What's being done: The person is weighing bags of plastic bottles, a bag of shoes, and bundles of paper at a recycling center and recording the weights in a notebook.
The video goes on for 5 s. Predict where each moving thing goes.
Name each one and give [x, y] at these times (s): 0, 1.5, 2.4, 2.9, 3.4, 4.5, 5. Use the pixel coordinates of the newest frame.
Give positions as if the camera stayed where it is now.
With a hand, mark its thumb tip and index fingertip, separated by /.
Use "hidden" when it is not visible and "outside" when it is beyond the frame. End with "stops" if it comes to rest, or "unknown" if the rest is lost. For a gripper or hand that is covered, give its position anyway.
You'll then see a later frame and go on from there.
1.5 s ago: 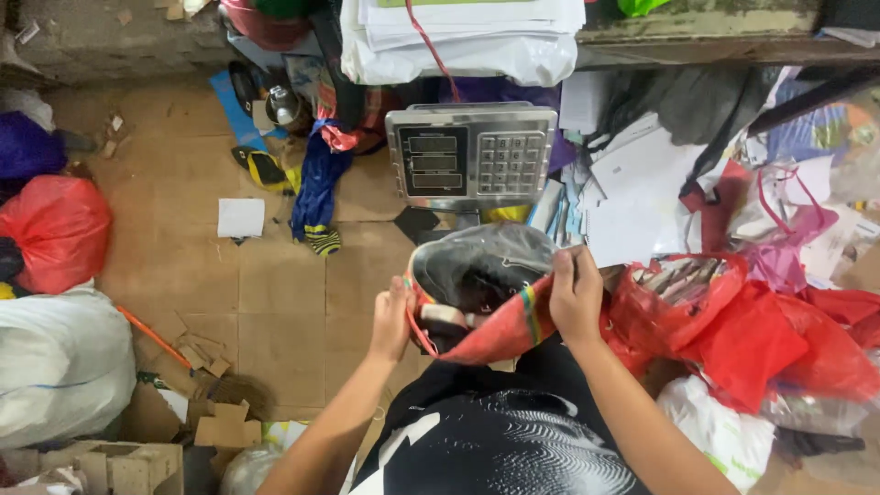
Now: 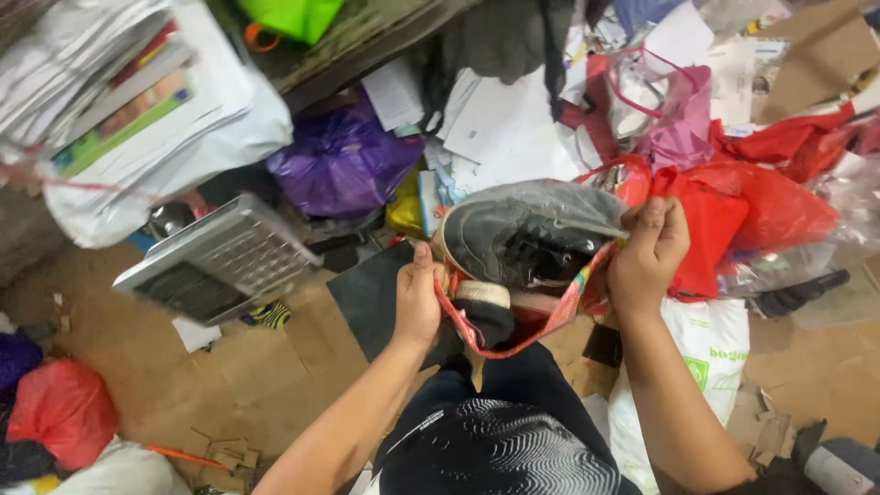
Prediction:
red plastic bag of shoes: [529, 268] outside [565, 19] [510, 78] [470, 207] stops
left hand: [421, 243]/[424, 294] [545, 31]/[527, 74] [469, 102]/[462, 128] [504, 279]/[495, 259] [455, 379]/[455, 355] [415, 361]/[421, 339] [405, 353]/[409, 333]
right hand: [656, 198]/[638, 223] [566, 91]/[619, 37] [512, 112]/[530, 46] [522, 140]/[520, 87] [555, 340]/[551, 305] outside outside

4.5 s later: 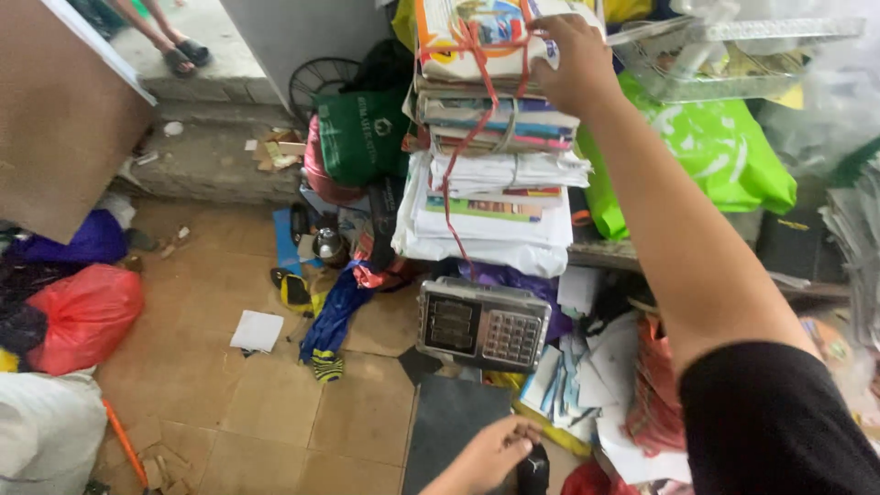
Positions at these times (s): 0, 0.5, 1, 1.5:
book bundle tied with red string: [502, 41] [494, 61] hidden hidden
left hand: [527, 445]/[535, 433] [511, 436]/[518, 423] [466, 410]/[472, 396] [427, 382]/[462, 383]
right hand: [534, 59]/[530, 31] [493, 49]/[510, 47] unknown

